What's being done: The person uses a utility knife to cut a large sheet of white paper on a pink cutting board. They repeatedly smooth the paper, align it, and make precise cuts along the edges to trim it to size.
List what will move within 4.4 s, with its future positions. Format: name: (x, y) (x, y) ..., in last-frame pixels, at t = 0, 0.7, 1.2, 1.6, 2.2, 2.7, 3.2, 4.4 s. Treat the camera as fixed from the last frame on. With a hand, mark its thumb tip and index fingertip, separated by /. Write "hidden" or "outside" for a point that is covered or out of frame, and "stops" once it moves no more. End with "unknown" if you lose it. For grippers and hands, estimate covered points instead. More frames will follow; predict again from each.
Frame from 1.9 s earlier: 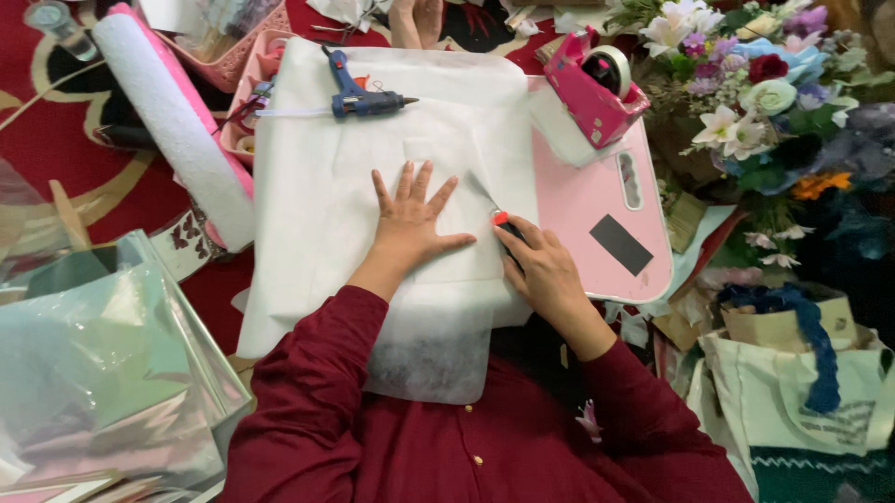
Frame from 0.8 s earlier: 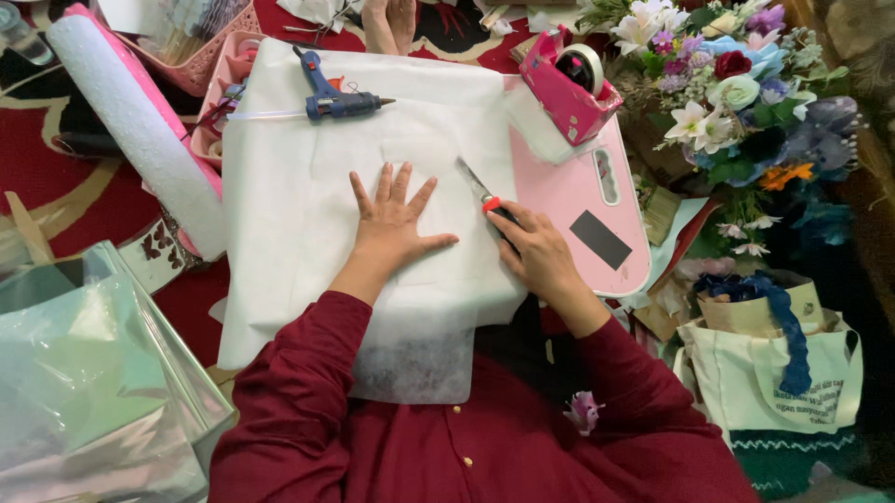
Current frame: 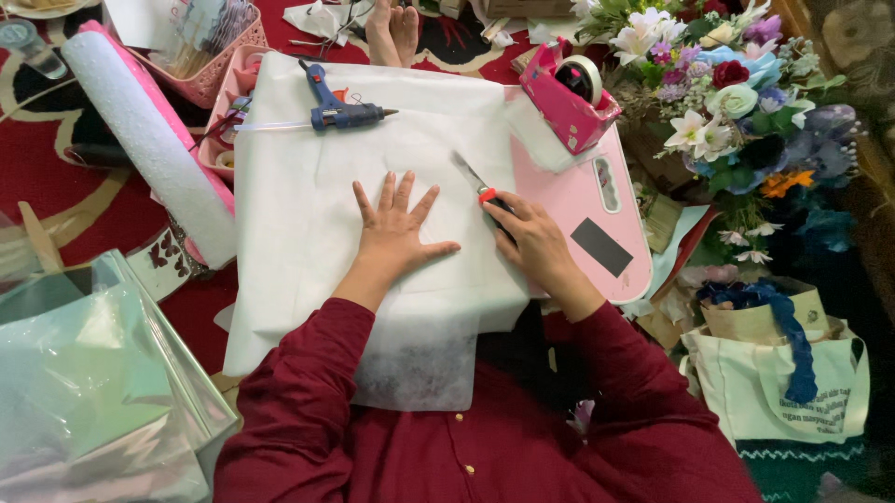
red and black utility knife: (489, 197) (484, 181) (537, 175) (542, 183) (548, 188) stops
folded translucent white paper sheet: (431, 221) (428, 219) (431, 221) (428, 222) (436, 216) (437, 222) (452, 241) (447, 245)
left hand: (463, 254)/(437, 198) (463, 257)/(439, 199) (463, 256)/(437, 198) (462, 255)/(436, 199) (452, 226)/(435, 187) (376, 189)/(376, 169) (458, 254)/(450, 213) (482, 318)/(470, 279)
right hand: (500, 240)/(486, 213) (496, 226)/(482, 199) (540, 218)/(534, 189) (523, 237)/(522, 206) (480, 279)/(466, 264) (499, 263)/(492, 258) (532, 269)/(536, 260) (554, 248)/(561, 233)

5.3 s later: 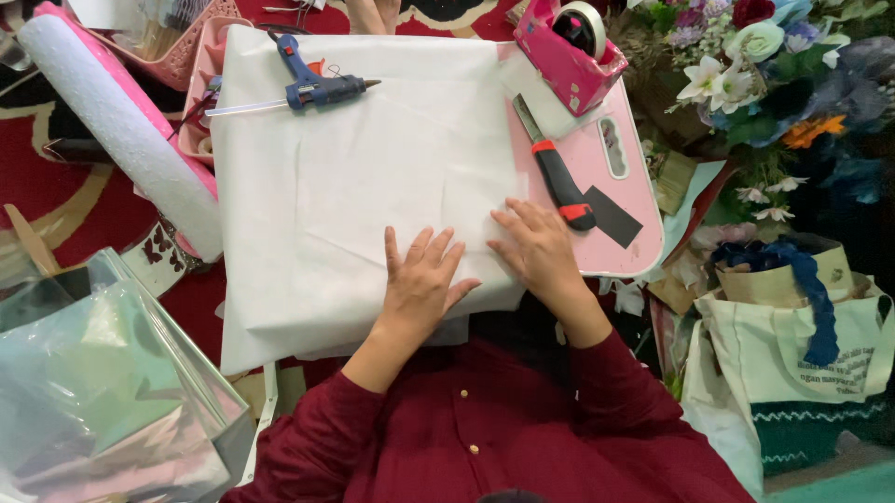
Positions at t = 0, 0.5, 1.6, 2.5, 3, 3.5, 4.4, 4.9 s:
left hand: (483, 288)/(462, 253) (487, 288)/(464, 253) (479, 282)/(474, 253) (490, 276)/(477, 241) (476, 236)/(460, 203) (475, 235)/(456, 199) stops
right hand: (491, 252)/(493, 224) (487, 256)/(485, 221) (502, 245)/(505, 222) (512, 239)/(513, 213) stops

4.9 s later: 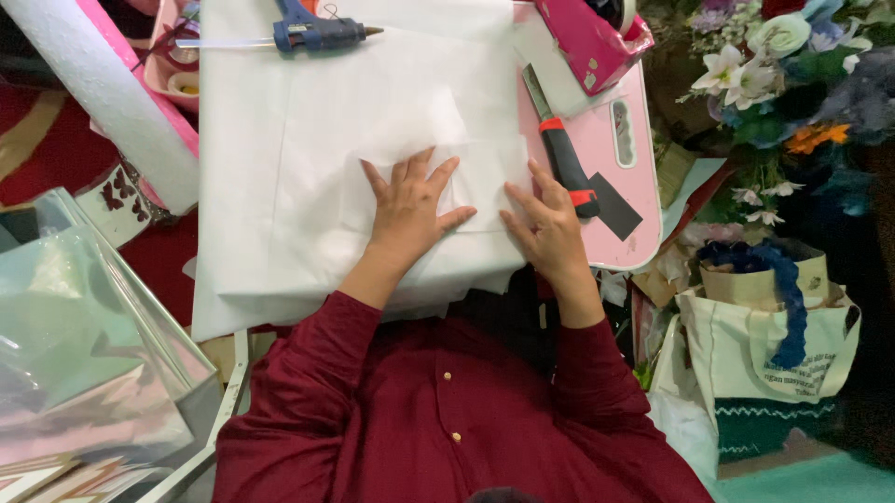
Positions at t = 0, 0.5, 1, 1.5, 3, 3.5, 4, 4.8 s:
red and black utility knife: (557, 138) (557, 138) (557, 138) (564, 147) (534, 253) (546, 249) (554, 262) (539, 241)
folded translucent white paper sheet: (442, 183) (442, 181) (449, 187) (450, 182) (459, 178) (468, 180) (465, 177) (452, 183)
right hand: (504, 221)/(510, 195) (501, 222)/(511, 195) (552, 191)/(574, 159) (567, 200)/(573, 158) (524, 310)/(527, 269) (535, 300)/(538, 263) (550, 316)/(547, 278) (539, 293)/(532, 256)

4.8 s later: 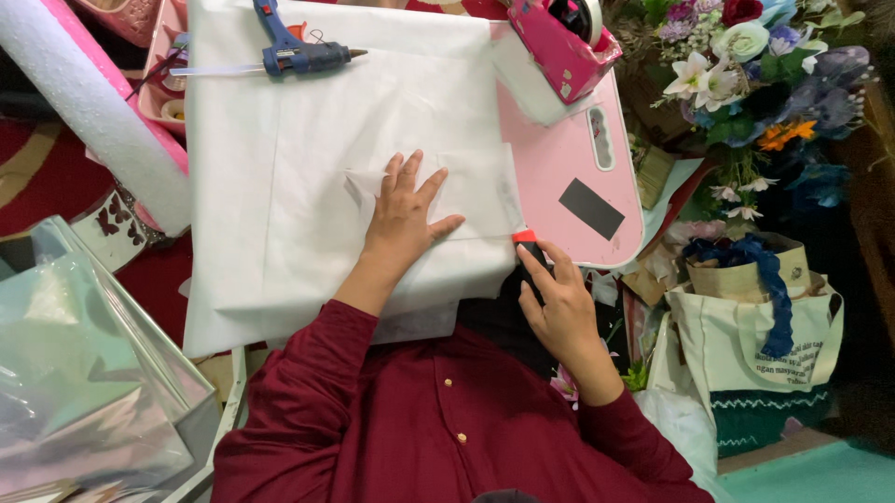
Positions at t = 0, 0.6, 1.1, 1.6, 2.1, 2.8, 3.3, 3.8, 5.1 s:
red and black utility knife: (526, 242) (527, 242) (529, 242) (530, 242) (529, 242) (529, 242) (529, 241) (525, 239) (530, 222)
right hand: (529, 293)/(521, 257) (530, 293)/(522, 256) (530, 294)/(524, 258) (531, 296)/(526, 258) (531, 294)/(526, 258) (531, 293)/(527, 257) (529, 293)/(526, 258) (528, 288)/(522, 253) (535, 272)/(525, 240)

